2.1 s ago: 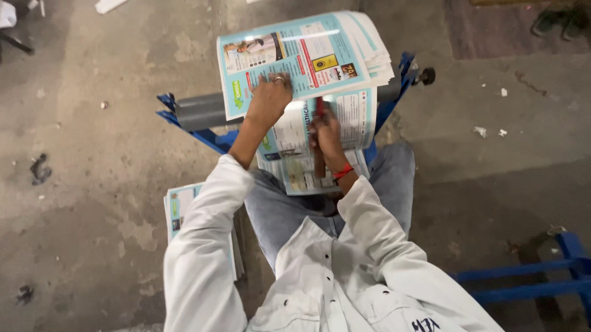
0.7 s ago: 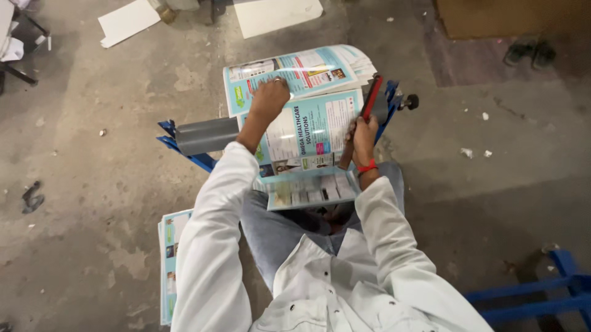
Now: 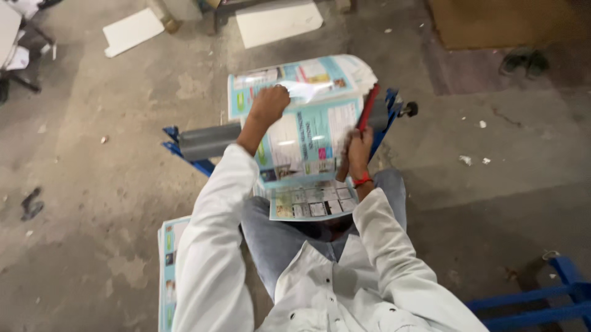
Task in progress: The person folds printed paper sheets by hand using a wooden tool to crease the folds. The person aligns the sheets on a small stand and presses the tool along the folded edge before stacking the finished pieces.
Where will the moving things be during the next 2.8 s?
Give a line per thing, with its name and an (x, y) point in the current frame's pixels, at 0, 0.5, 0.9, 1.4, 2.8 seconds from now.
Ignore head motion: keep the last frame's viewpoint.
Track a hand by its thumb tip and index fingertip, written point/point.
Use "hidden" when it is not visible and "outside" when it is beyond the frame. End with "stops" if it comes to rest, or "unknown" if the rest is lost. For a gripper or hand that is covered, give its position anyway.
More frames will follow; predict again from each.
red blade with wooden handle: (358, 132) (323, 170) (364, 129) (333, 164) (368, 273)
stack of light blue printed sheets: (300, 81) (296, 98) (297, 80) (297, 96) (304, 149)
roll of laminated printed sheets: (305, 134) (303, 147) (304, 131) (305, 142) hidden
left hand: (277, 105)/(281, 101) (273, 128)/(275, 109) (275, 109)/(281, 102) (270, 125)/(273, 108) (281, 228)/(266, 202)
right hand: (349, 129)/(349, 128) (317, 155)/(315, 155) (358, 126)/(360, 125) (329, 149)/(324, 147) (363, 191)/(357, 183)

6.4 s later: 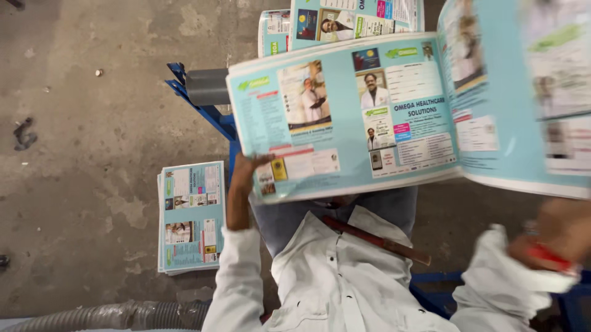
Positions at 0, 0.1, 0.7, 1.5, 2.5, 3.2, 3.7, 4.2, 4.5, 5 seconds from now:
red blade with wooden handle: (377, 241) (377, 241) (390, 237) (407, 231) hidden (356, 244) (360, 230) stops
stack of light blue printed sheets: (344, 118) (345, 114) (314, 123) (302, 125) (340, 112) (329, 105) (383, 115) (312, 147) (328, 134) (335, 138)
left hand: (271, 159)/(267, 147) (268, 150)/(262, 139) (360, 183)/(361, 186) (371, 179)/(369, 172) (335, 174)/(332, 175) (337, 164)/(340, 163) (410, 179)/(416, 172) (276, 189)/(306, 162) (253, 182)/(231, 174) (236, 139)/(238, 139)
right hand: outside (549, 166)/(566, 139) (347, 211)/(350, 204) (408, 239)/(418, 235) (473, 89)/(479, 79) (375, 253)/(373, 233) (493, 158)/(483, 134) (327, 206)/(334, 167) (285, 219)/(280, 186) (412, 121)/(413, 117)

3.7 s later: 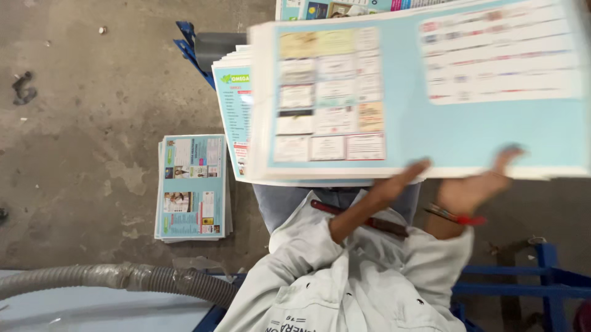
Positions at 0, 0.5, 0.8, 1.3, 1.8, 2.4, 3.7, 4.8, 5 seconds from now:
stack of light blue printed sheets: (406, 97) (326, 126) (343, 115) (350, 118) (358, 128) (359, 127) (272, 96) (190, 188) (178, 178)
left hand: (426, 167)/(432, 160) (289, 162)/(323, 138) (260, 157)/(238, 146) (246, 110)/(248, 110) (258, 148)/(246, 125) (214, 60)/(223, 65) (221, 156)/(203, 154) (192, 222)/(186, 238) (181, 215)/(174, 235)
right hand: (520, 151)/(513, 125) (337, 187)/(350, 146) (290, 196)/(289, 162) (434, 107)/(435, 104) (446, 143)/(452, 127) (510, 65)/(510, 66) (381, 108)/(387, 87) (175, 128)/(179, 125) (231, 153)/(236, 150)

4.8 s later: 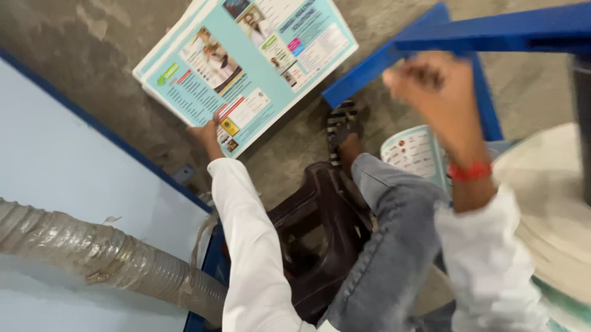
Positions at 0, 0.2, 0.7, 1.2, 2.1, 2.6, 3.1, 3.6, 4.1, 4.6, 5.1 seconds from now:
stack of light blue printed sheets: (248, 65) (254, 55) (325, 169) stops
roll of laminated printed sheets: (549, 212) (549, 212) (549, 212) (519, 200) (558, 214) (543, 201) (579, 188) (538, 207) (561, 193) outside (565, 190)
left hand: (216, 110)/(192, 118) (218, 107)/(189, 121) outside outside outside outside outside outside outside outside outside
right hand: (391, 87)/(396, 83) (428, 248)/(434, 246) outside outside outside outside outside outside outside outside outside

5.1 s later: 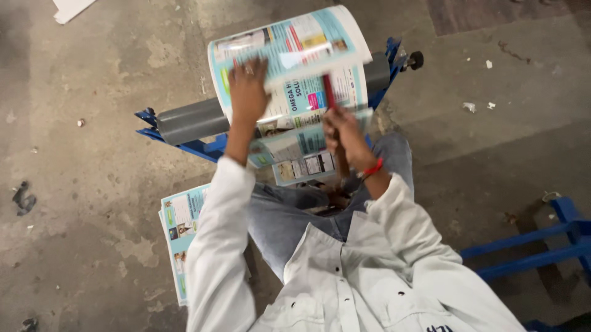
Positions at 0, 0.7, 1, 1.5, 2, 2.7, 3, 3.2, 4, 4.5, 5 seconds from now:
red blade with wooden handle: (335, 125) (346, 99) (331, 122) (362, 91) (345, 104) (363, 92) (332, 143) (357, 95) (338, 118) (330, 128) (326, 129)
stack of light blue printed sheets: (286, 48) (275, 27) (286, 55) (284, 42) (279, 34) (283, 43) (289, 60) (282, 34) (287, 54) (287, 61) (282, 59)
roll of laminated printed sheets: (300, 100) (296, 83) (300, 115) (299, 97) (295, 91) (298, 103) (303, 125) (298, 92) (304, 117) (301, 123) (301, 121)
left hand: (269, 87)/(260, 53) (255, 66)/(251, 35) (270, 104)/(266, 69) (264, 78)/(261, 46) (255, 70)/(253, 39) (268, 83)/(259, 48) (275, 114)/(267, 77) (264, 73)/(256, 40) (280, 105)/(267, 73) (279, 109)/(271, 76) (268, 106)/(265, 73)
right hand: (331, 110)/(330, 117) (342, 96)/(339, 101) (335, 98)/(331, 104) (356, 83)/(354, 90) (344, 101)/(341, 109) (356, 85)/(352, 90) (326, 115)/(323, 125) (351, 90)/(347, 98) (339, 99)/(336, 106) (333, 101)/(327, 109) (329, 103)/(326, 111)

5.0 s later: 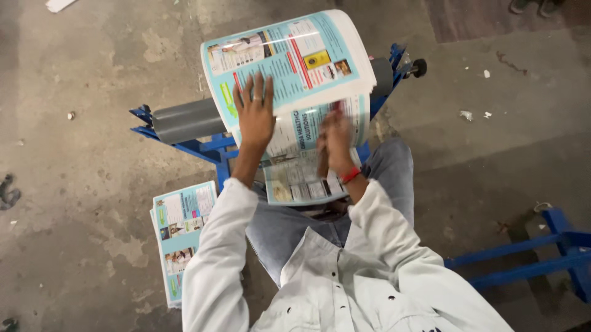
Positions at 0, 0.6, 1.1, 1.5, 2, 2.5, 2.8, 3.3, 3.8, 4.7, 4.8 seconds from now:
red blade with wooden handle: (329, 134) (329, 139) (326, 126) (365, 106) (347, 118) (364, 99) (330, 138) (341, 141) (326, 148) (332, 122) (320, 143)
roll of laminated printed sheets: (303, 124) (302, 124) (303, 115) (304, 117) (302, 115) (305, 108) (302, 107) (305, 113) (304, 114) (300, 119) (301, 127)
left hand: (269, 107)/(268, 74) (272, 107)/(270, 75) (277, 99)/(270, 67) (279, 98)/(272, 63) (271, 98)/(268, 63) (273, 87)/(264, 54) (269, 102)/(260, 67) (272, 102)/(264, 67) (267, 101)/(261, 67) (277, 99)/(268, 66) (275, 111)/(269, 81)
right hand: (333, 108)/(329, 115) (331, 115)/(326, 124) (327, 107)/(325, 113) (352, 94)/(348, 100) (345, 98)/(342, 104) (358, 89)/(354, 97) (332, 115)/(328, 125) (341, 120)/(336, 128) (321, 125)/(318, 137) (337, 103)/(332, 109) (321, 120)/(317, 129)

